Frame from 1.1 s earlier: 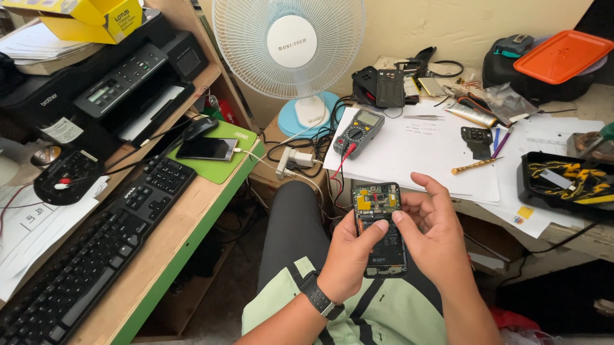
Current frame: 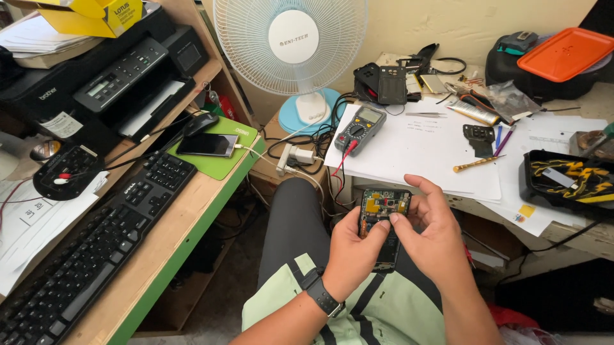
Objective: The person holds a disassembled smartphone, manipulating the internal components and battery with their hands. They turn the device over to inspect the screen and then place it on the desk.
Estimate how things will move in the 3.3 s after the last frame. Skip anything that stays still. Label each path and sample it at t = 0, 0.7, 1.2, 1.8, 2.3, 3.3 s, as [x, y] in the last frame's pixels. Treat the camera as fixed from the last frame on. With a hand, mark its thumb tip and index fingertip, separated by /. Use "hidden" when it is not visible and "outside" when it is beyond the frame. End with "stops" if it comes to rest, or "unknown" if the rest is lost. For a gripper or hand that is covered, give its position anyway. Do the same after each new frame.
disassembled smartphone: [382, 231] [383, 233] [385, 233] [384, 236] [343, 217] [285, 211]
left hand: [385, 221]/[387, 220] [386, 222]/[390, 217] [386, 220]/[395, 212] [383, 222]/[390, 222] [339, 201]/[344, 196] [266, 196]/[294, 183]
right hand: [396, 216]/[404, 181] [395, 217]/[402, 182] [396, 221]/[401, 184] [394, 224]/[399, 186] [440, 205]/[448, 174] [343, 233]/[338, 226]

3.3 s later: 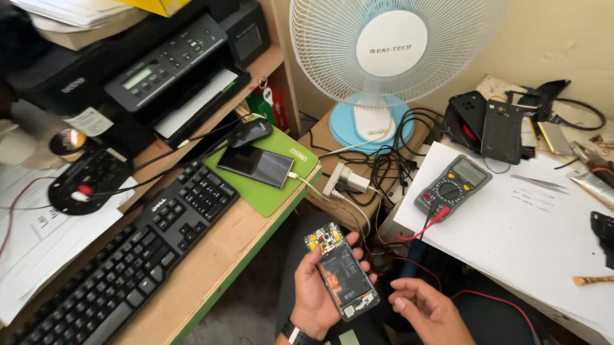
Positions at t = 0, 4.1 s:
disassembled smartphone: [342, 271] [339, 258]

